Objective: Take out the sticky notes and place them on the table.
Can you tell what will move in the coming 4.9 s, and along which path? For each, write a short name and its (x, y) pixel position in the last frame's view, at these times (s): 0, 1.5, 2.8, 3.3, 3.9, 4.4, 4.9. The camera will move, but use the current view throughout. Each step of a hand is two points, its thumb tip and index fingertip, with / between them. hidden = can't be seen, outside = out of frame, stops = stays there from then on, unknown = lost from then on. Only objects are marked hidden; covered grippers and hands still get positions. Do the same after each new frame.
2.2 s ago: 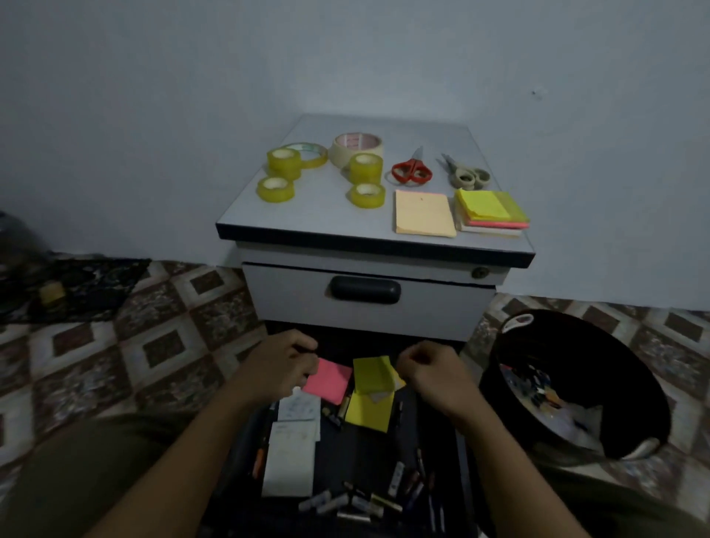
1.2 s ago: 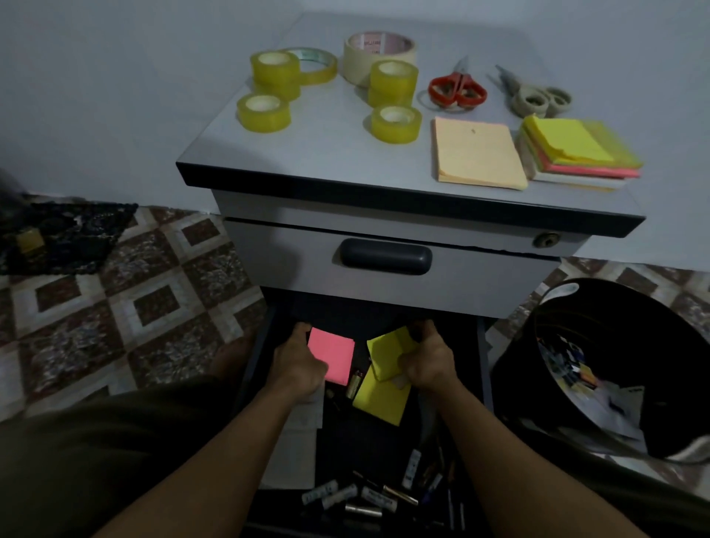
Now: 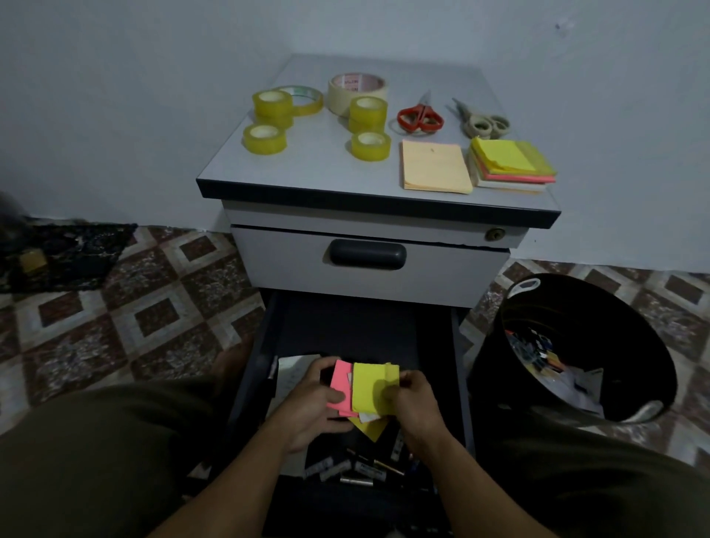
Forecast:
square yellow sticky note pad: (374, 388) (376, 382) (395, 397) (388, 391) (382, 376) (377, 393) (383, 391)
rectangular yellow sticky note pad: (371, 427) (371, 427) (371, 427) (361, 402) (348, 389) (329, 395) (311, 404)
white notepad: (292, 461) (292, 461) (289, 445) (305, 438) (325, 407) (342, 434) (308, 430)
scribbled white note pad: (295, 373) (295, 373) (295, 373) (315, 383) (316, 358) (310, 372) (304, 386)
left hand: (343, 399)/(346, 364) (349, 388)/(355, 379) (289, 406)/(279, 364) (309, 423)/(297, 368) (308, 382)/(315, 366) (316, 388)/(324, 367) (307, 382)/(328, 365)
right hand: (390, 394)/(390, 381) (385, 398)/(381, 367) (410, 395)/(411, 372) (403, 395)/(406, 369) (395, 382)/(393, 355) (394, 402)/(389, 370) (400, 401)/(398, 369)

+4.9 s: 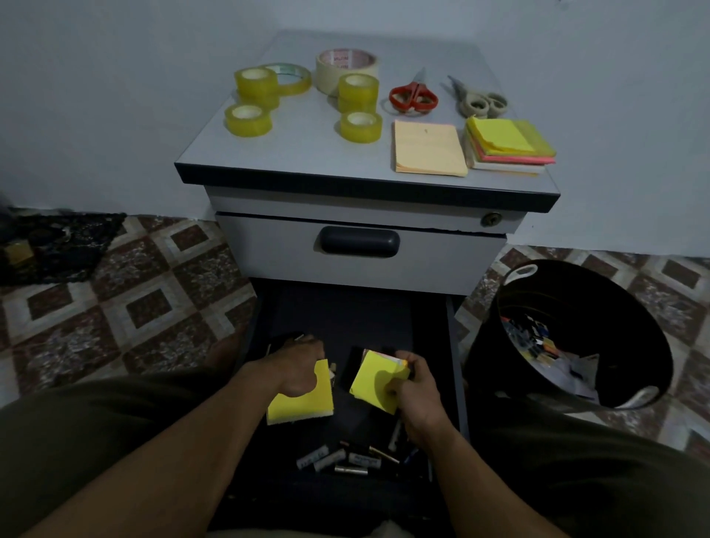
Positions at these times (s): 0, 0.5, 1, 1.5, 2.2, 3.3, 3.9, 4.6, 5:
square yellow sticky note pad: (378, 380) (384, 372) (384, 378) (388, 375) (378, 383) (375, 345) (487, 225) (512, 122) (508, 127)
rectangular yellow sticky note pad: (303, 396) (321, 363) (329, 369) (321, 402) (323, 380) (338, 362) (378, 222) (440, 128) (434, 134)
white notepad: (302, 420) (328, 386) (351, 355) (319, 431) (331, 412) hidden (382, 266) (440, 154) (432, 158)
scribbled white note pad: (295, 376) (288, 392) (315, 411) (311, 439) hidden hidden hidden hidden hidden
left hand: (301, 372)/(322, 355) (306, 354)/(306, 341) (318, 363)/(310, 358) (316, 395)/(327, 373) (315, 382)/(297, 337) (340, 362)/(331, 313) (351, 227)/(364, 197) (426, 121)/(432, 104) (429, 112)/(418, 101)
right hand: (395, 390)/(393, 358) (401, 380)/(400, 351) (401, 383)/(399, 355) (406, 384)/(402, 354) (392, 388)/(395, 362) (389, 351)/(385, 327) (509, 230)/(503, 205) (534, 92)/(522, 99) (529, 108)/(514, 103)

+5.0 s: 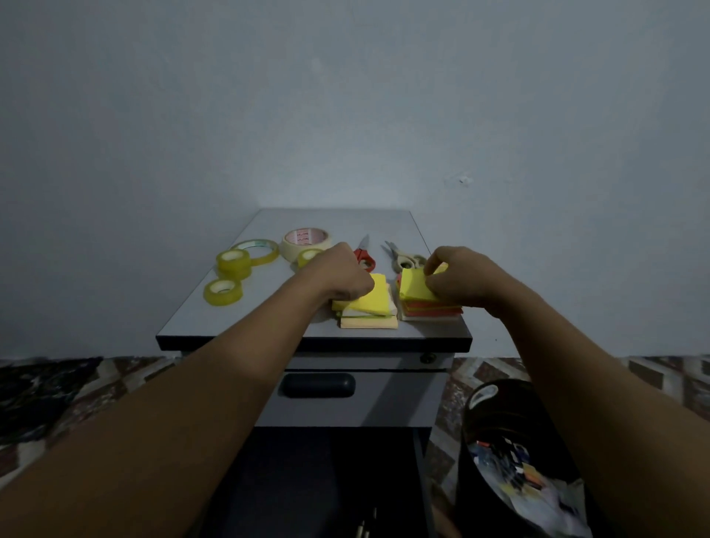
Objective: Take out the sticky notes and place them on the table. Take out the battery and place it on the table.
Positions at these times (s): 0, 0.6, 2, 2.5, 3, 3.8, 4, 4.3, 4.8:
left hand: (360, 282)/(353, 273) (350, 275)/(355, 248) outside outside outside outside outside outside outside
right hand: (434, 275)/(425, 269) (436, 276)/(430, 253) outside outside outside outside outside outside outside

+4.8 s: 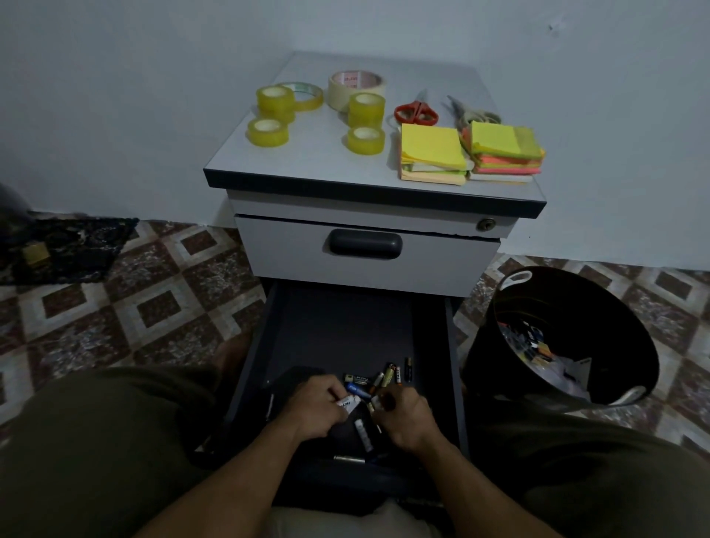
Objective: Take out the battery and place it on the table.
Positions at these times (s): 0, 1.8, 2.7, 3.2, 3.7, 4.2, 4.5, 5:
bunch of mostly white batteries: (348, 404) (304, 128) stops
small bunch of white and gold batteries: (375, 404) (317, 126) (344, 125) stops
bunch of blue and black batteries: (357, 389) (357, 389) (357, 389) (357, 389) (357, 389) (350, 377) stops
left hand: (343, 415)/(347, 404) (316, 115)/(288, 108) (264, 91)/(265, 104) (293, 224)/(295, 234) (348, 390)/(345, 364) (355, 412)/(352, 396) (352, 401)/(346, 388) (346, 397)/(341, 387)
right hand: (376, 407)/(376, 405) (316, 104)/(333, 94) (357, 84)/(363, 84) (392, 235)/(393, 239) (389, 372)/(399, 365) (382, 377)/(405, 363) (386, 381)/(396, 364) (384, 379)/(387, 365)

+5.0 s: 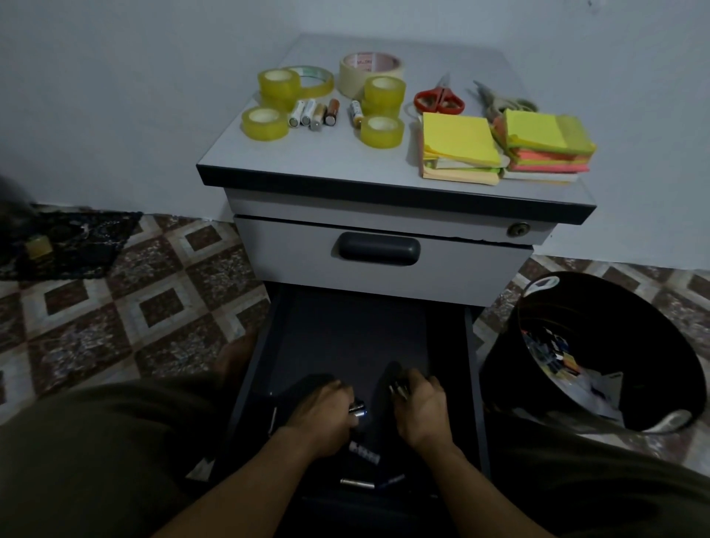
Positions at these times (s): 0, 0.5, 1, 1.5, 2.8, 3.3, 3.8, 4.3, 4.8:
bunch of blue and black batteries: (356, 409) (343, 387) (341, 379) (342, 357) (314, 110) stops
bunch of gold and black batteries: (398, 388) (396, 394) (392, 391) (414, 353) (333, 87) (334, 109) stops
left hand: (355, 412)/(349, 401) (350, 394)/(341, 401) (347, 386)/(342, 387) (351, 347)/(347, 358) (324, 95)/(296, 93) (311, 86)/(292, 93) (263, 61)/(262, 77) (291, 209)/(296, 226) (310, 412)/(302, 408)
right hand: (396, 393)/(399, 378) (396, 400)/(388, 387) (398, 387)/(390, 381) (401, 363)/(396, 370) (346, 83)/(349, 88) (349, 83)/(353, 83) (383, 54)/(371, 49) (405, 220)/(403, 214) (409, 421)/(410, 404)

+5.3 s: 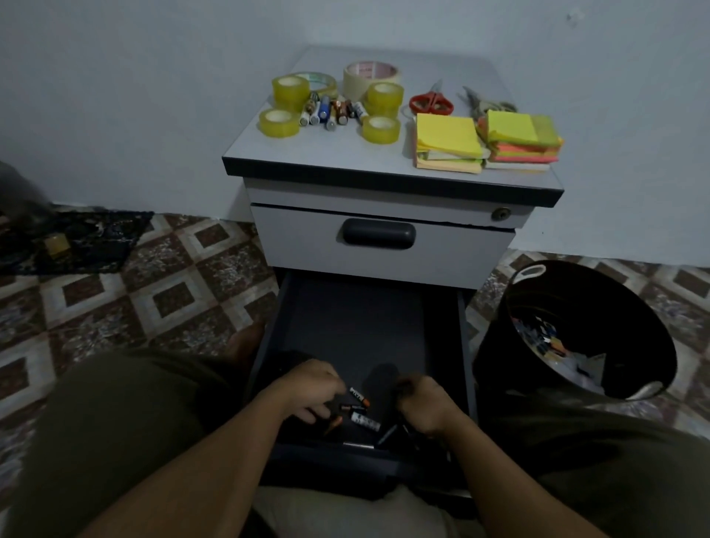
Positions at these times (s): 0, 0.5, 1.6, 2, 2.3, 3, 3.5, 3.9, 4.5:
bunch of white and orange batteries: (364, 422) (362, 414) (352, 429) (350, 412) (346, 429) (354, 363) (308, 167) (312, 79) (325, 89)
pair of blue batteries: (387, 434) (380, 429) (369, 438) (369, 421) (373, 407) (381, 362) (390, 157) (360, 72) (344, 98)
left hand: (341, 386)/(343, 389) (349, 424)/(353, 402) (352, 438)/(350, 429) (345, 423)/(343, 416) (340, 432)/(345, 429) (353, 377)/(350, 375) (313, 193)/(304, 202) (325, 79)/(312, 87) (325, 86)/(314, 85)
right hand: (401, 402)/(394, 395) (375, 444)/(378, 402) (377, 439)/(370, 427) (382, 419)/(376, 410) (386, 409)/(382, 407) (393, 364)/(392, 363) (401, 170)/(408, 160) (358, 77)/(370, 70) (358, 89)/(361, 82)

